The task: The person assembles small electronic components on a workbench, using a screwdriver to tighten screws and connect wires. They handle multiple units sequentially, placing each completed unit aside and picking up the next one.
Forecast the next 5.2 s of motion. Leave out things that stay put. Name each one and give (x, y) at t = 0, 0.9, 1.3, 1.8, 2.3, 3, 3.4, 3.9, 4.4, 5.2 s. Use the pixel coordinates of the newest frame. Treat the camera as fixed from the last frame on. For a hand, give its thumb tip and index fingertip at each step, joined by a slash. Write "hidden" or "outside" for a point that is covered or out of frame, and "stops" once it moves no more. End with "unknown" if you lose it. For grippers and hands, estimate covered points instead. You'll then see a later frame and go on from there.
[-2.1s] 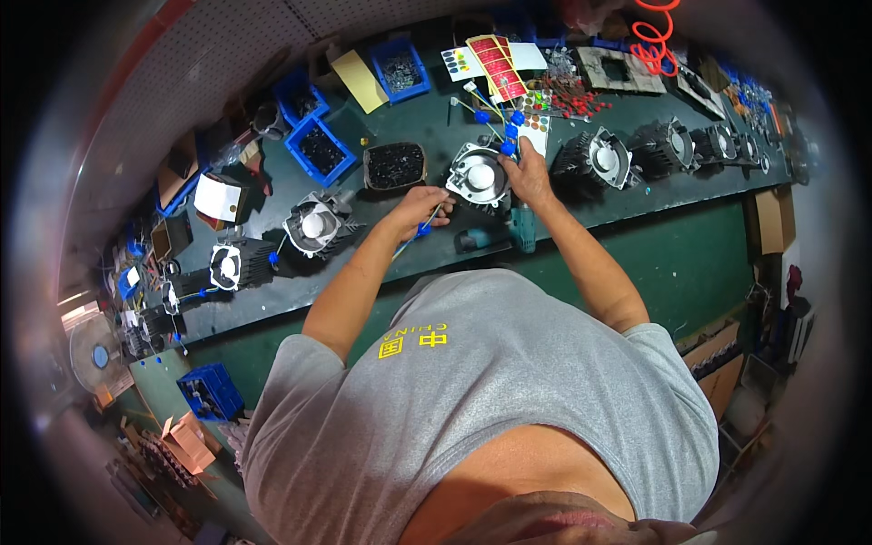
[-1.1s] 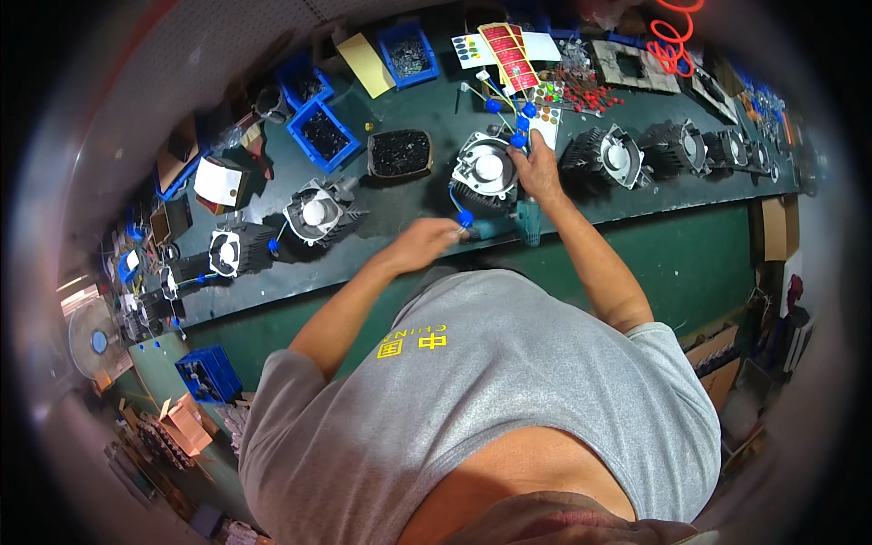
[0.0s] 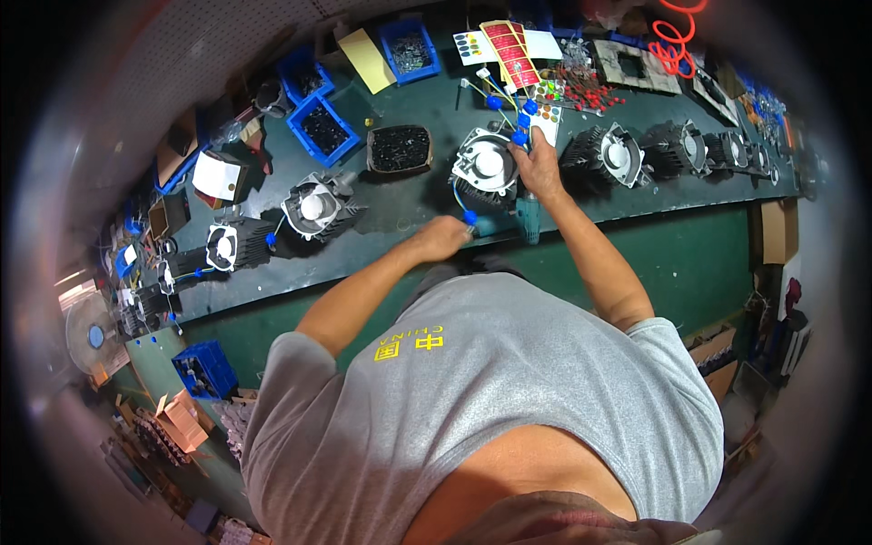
bunch of sensor wires with blue grommets: (522, 121) (528, 121) (564, 135) (593, 190) (650, 163) (660, 155) (643, 114) (640, 114) (642, 121) (629, 110)
sensor wire with blue grommet: (470, 218) (429, 212) (440, 220) stops
sensor wire with blue grommet: hidden hidden hidden hidden (641, 180) (565, 143) (569, 172) (523, 198) (534, 182) (569, 172)
left hand: (462, 232)/(459, 236) (417, 227)/(421, 214) (439, 179)/(447, 157) (581, 192)/(602, 182) (639, 204)/(652, 193) (575, 145)/(573, 139) (578, 179)/(578, 170) (535, 198)/(534, 188) (546, 185)/(549, 176) (577, 173)/(569, 169)
right hand: (511, 145)/(524, 142) (516, 146)/(527, 140) (543, 157)/(548, 154) (592, 193)/(578, 197) (641, 178)/(630, 180) (646, 164)/(641, 171) (628, 136)/(630, 131) (626, 137)/(631, 130) (624, 148)/(632, 140) (621, 141)/(623, 130)

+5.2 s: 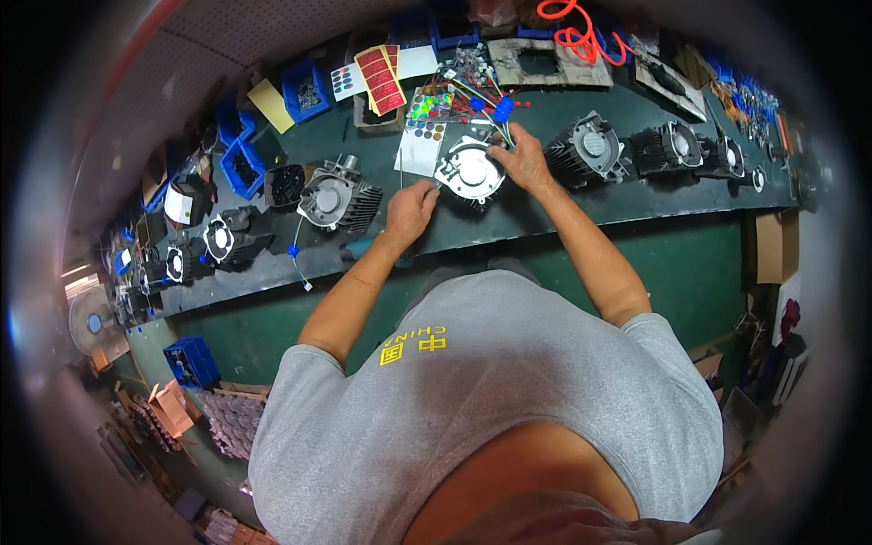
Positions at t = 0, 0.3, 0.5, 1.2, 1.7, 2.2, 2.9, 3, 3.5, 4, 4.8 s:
sensor wire with blue grommet: (431, 192) (432, 197) (419, 224) (435, 185) (417, 230) (435, 196) (432, 201) (440, 197) (438, 197) (428, 231) (418, 231)
left hand: (438, 192)/(432, 189) (436, 188)/(439, 197) (434, 187)/(441, 196) (436, 189)/(427, 192) (436, 192)/(439, 200) (443, 192)/(433, 193) (444, 194)/(436, 200) (440, 195)/(435, 201) (444, 196)/(434, 201) (443, 193)/(449, 201) (438, 191)/(444, 199)

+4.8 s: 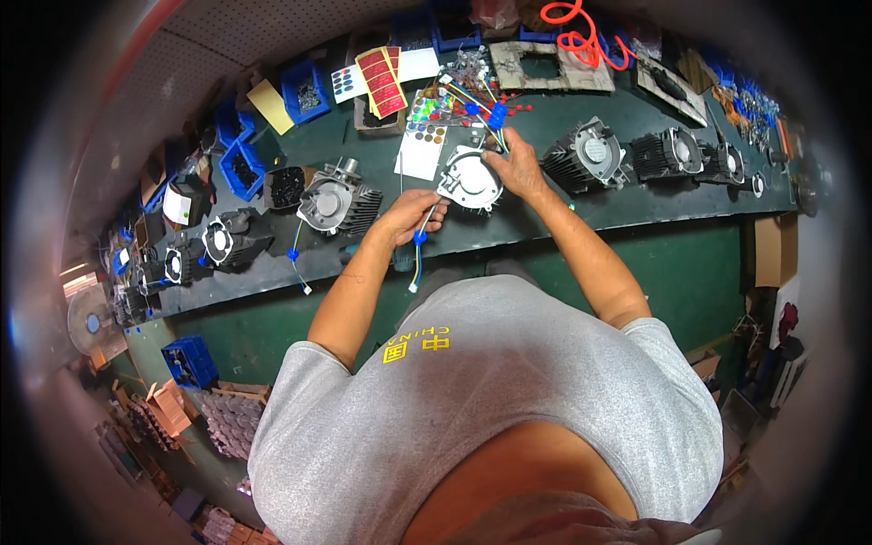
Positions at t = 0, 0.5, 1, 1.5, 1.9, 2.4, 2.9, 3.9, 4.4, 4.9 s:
bunch of sensor wires with blue grommets: (495, 117) (496, 116) (495, 117) (495, 115) (500, 113) (499, 116) (447, 240) (523, 215) (587, 189) (607, 182)
sensor wire with blue grommet: (420, 237) (441, 202) (426, 237) stops
sensor wire with blue grommet: hidden hidden hidden hidden hidden hidden hidden (582, 373) (724, 344) (760, 336)
left hand: (439, 196)/(445, 204) (445, 201)/(436, 205) (440, 196)/(448, 205) (441, 196)/(446, 202) (428, 188)/(426, 188) (434, 223)/(432, 219) (450, 240)/(454, 243) (594, 355)/(599, 359) (714, 313)/(737, 306) (754, 309)/(773, 302)
right hand: (486, 154)/(494, 139) (487, 154)/(494, 139) (485, 154)/(493, 139) (486, 155)/(493, 139) (488, 145)/(493, 133) (498, 135)/(494, 149) (458, 260)/(461, 267) (533, 236)/(519, 245) (597, 207)/(583, 218) (615, 200)/(600, 211)

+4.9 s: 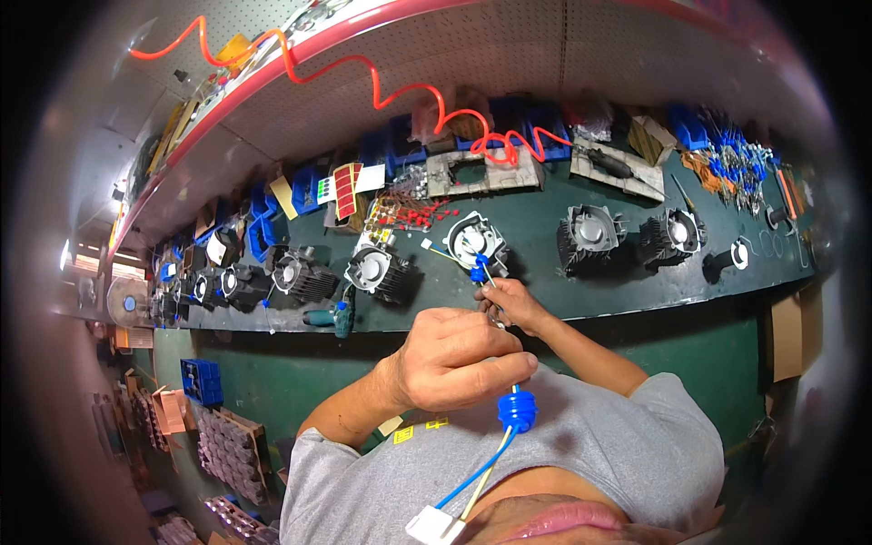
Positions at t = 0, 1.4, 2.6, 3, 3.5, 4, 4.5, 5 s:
bunch of sensor wires with blue grommets: (480, 270) (477, 223) (532, 226) (505, 193) (497, 196) (488, 200) stops
sensor wire with blue grommet: (516, 410) (366, 238) (451, 241) (454, 231) (463, 203) (326, 218) (409, 277) (439, 278)
left hand: (518, 375)/(528, 360) (393, 239)/(396, 235) (451, 240)/(446, 245) (475, 280)/(473, 284) (417, 175)/(441, 171) (306, 193)/(305, 187) (345, 185)/(366, 179) (436, 285)/(438, 292)
right hand: (484, 286)/(477, 298) (455, 249)/(458, 243) (507, 252)/(515, 253) (495, 226)/(499, 220) (492, 221)/(487, 212) (494, 227)/(490, 217) stops

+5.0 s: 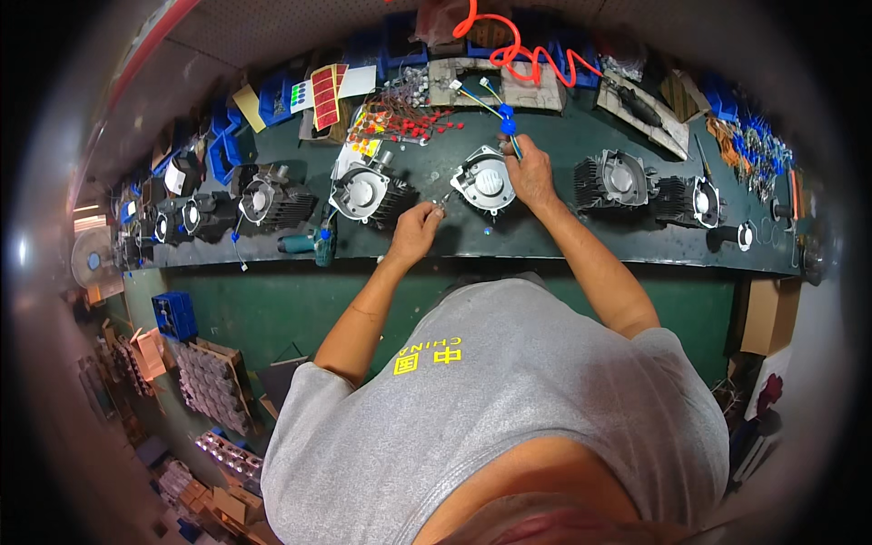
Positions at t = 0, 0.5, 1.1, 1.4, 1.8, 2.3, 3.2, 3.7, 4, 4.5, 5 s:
bunch of sensor wires with blue grommets: (507, 121) (500, 119) (494, 119) stops
sensor wire with blue grommet: (441, 203) (448, 203) (457, 203) (438, 240) (457, 203) (437, 244) (441, 246) (444, 246) (442, 247) (448, 211) (449, 247)
left hand: (439, 212)/(439, 218) (445, 210)/(440, 218) (455, 204)/(459, 214) (458, 197)/(464, 208) (463, 200)/(456, 199) (457, 198)/(463, 206) (462, 203)/(467, 210) (464, 203)/(465, 211) (464, 202)/(464, 207) (464, 210)/(452, 208) (460, 202)/(465, 209)

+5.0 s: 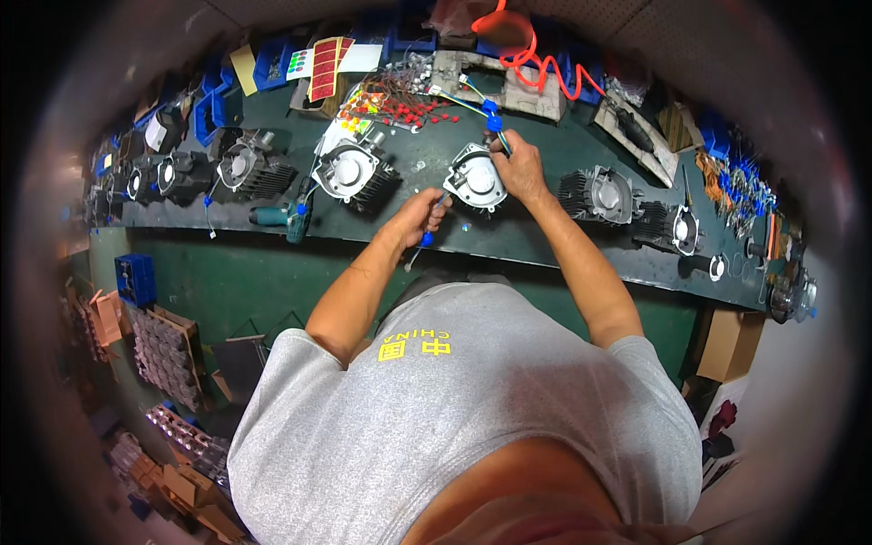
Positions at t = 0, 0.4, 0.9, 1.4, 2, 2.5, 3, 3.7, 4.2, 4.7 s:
sensor wire with blue grommet: (426, 238) (431, 202) (441, 198) (425, 236) (425, 238) (432, 239) (432, 202) (438, 199) (425, 234) (450, 192)

